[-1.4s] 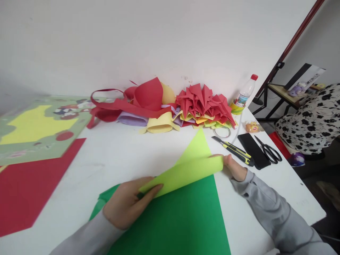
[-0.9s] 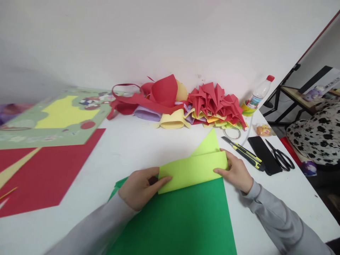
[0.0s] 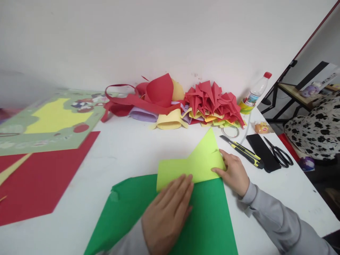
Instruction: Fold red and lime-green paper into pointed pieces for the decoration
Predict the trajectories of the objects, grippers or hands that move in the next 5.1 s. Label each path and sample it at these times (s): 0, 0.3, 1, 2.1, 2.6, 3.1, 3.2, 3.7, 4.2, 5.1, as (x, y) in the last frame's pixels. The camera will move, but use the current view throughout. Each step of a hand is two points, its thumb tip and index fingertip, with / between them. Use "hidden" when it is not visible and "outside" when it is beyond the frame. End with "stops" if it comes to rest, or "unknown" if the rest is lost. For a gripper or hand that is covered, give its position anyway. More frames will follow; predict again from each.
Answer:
lime-green paper sheet: (195, 164) (196, 164) (197, 163) (201, 162) (194, 163) (196, 162) (198, 158) (201, 156) stops
left hand: (185, 201)/(193, 185) (197, 213)/(195, 182) (197, 211)/(196, 185) (204, 208)/(198, 182) (197, 206)/(193, 179) unknown
right hand: (213, 169)/(218, 150) (215, 167)/(218, 150) (217, 163)/(219, 151) (218, 162)/(219, 154) (219, 166)/(217, 154) (213, 171)/(211, 155) (213, 171)/(211, 154) (217, 174)/(218, 152) (215, 177)/(218, 154) (220, 170)/(216, 157)

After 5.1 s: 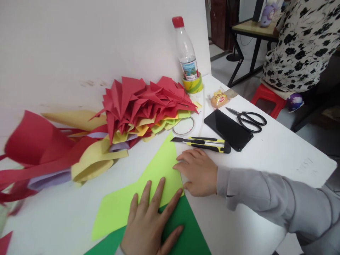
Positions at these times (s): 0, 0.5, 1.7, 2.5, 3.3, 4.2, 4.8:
lime-green paper sheet: (144, 184) (144, 184) (142, 185) (139, 187) (139, 192) (146, 187) (151, 189)
left hand: (175, 219)/(182, 190) (176, 219)/(182, 190) (179, 219)/(183, 189) (184, 219)/(179, 186) (187, 241)/(174, 199) (173, 231)/(171, 197) (136, 229)/(130, 201)
right hand: (184, 183)/(174, 170) (189, 170)/(170, 154) (178, 178)/(171, 171) (173, 198)/(171, 169) (177, 195)/(172, 169) (179, 194)/(174, 169) (180, 194)/(174, 169)

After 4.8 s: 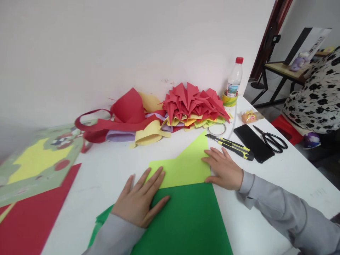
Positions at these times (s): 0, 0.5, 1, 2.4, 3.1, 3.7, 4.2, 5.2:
lime-green paper sheet: (183, 169) (182, 170) (184, 167) (187, 165) (184, 168) (183, 165) (179, 174) (147, 182)
left hand: (165, 196)/(166, 172) (184, 207)/(190, 198) (197, 212)/(194, 191) (187, 212)/(171, 179) (157, 191)/(157, 178) (160, 191)/(166, 189) (150, 210)/(162, 204) (163, 203)/(171, 205)
right hand: (205, 181)/(202, 160) (212, 178)/(205, 176) (199, 192)/(188, 183) (199, 193)/(188, 183) (200, 185)/(190, 182) (178, 187)/(176, 182) (169, 201)/(167, 200) (168, 202)/(165, 202)

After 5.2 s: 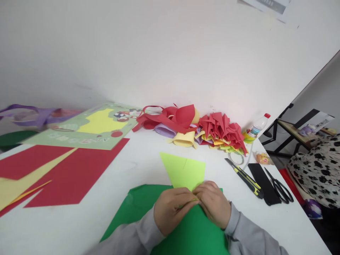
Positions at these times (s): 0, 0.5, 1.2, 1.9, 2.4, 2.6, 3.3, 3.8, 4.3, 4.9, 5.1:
lime-green paper sheet: (186, 177) (187, 178) (193, 179) (196, 175) (201, 175) (219, 181) (206, 181) (203, 176) (193, 179) (189, 172) (190, 174)
left hand: (197, 199)/(199, 205) (196, 203)/(197, 208) (195, 207)/(188, 224) (198, 208)/(202, 207) (192, 207)/(199, 207) (187, 204)/(197, 203) (189, 200)/(196, 204) (183, 190)/(190, 189) (187, 199)/(195, 196) (178, 187)/(185, 186) (182, 189)/(188, 188)
right hand: (197, 201)/(192, 200) (199, 203)/(194, 208) (197, 208)/(195, 213) (199, 204)/(196, 207) (204, 200)/(199, 201) (211, 205)/(203, 203) (203, 201)/(200, 200) (210, 191)/(207, 189) (203, 198)/(200, 197) (217, 185)/(213, 184) (213, 189)/(210, 184)

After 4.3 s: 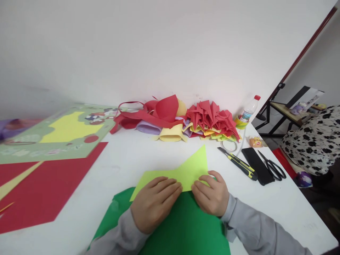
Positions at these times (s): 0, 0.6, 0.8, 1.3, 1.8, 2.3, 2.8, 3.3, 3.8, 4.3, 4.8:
lime-green paper sheet: (182, 174) (176, 167) (178, 170) (186, 175) (194, 170) (199, 163) (190, 172) (193, 170) (194, 166) (193, 169) (193, 169)
left hand: (175, 195)/(185, 191) (165, 185)/(174, 182) (169, 187)/(177, 184) (182, 199)/(190, 197) (167, 184)/(175, 181) (152, 170)/(158, 167) (178, 190)/(184, 189) (168, 182)/(175, 180) (157, 173)/(163, 171) (170, 183)/(179, 181) (171, 183)/(177, 184)
right hand: (194, 191)/(191, 191) (209, 176)/(204, 175) (204, 180)/(201, 176) (192, 194)/(188, 192) (203, 181)/(196, 178) (209, 176)/(201, 173) (199, 186)/(192, 183) (201, 182)/(194, 180) (204, 179)/(196, 176) (201, 182)/(194, 179) (201, 182)/(194, 180)

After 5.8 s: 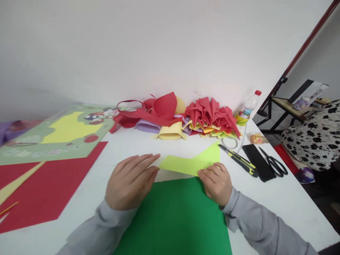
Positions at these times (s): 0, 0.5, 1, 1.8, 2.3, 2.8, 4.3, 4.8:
lime-green paper sheet: (194, 164) (194, 165) (194, 166) (187, 169) (191, 169) (194, 164) (183, 164) (181, 166)
left hand: (156, 168)/(159, 169) (155, 170)/(160, 173) (170, 176)/(172, 178) (182, 193)/(190, 192) (174, 182)/(179, 186) (153, 167)/(157, 170) (163, 179)/(172, 178) (170, 183)/(177, 183)
right hand: (204, 177)/(196, 174) (203, 177)/(196, 174) (201, 179)/(194, 177) (191, 186)/(189, 187) (196, 181)/(192, 180) (202, 176)/(196, 175) (208, 169)/(202, 166) (200, 175)/(197, 175)

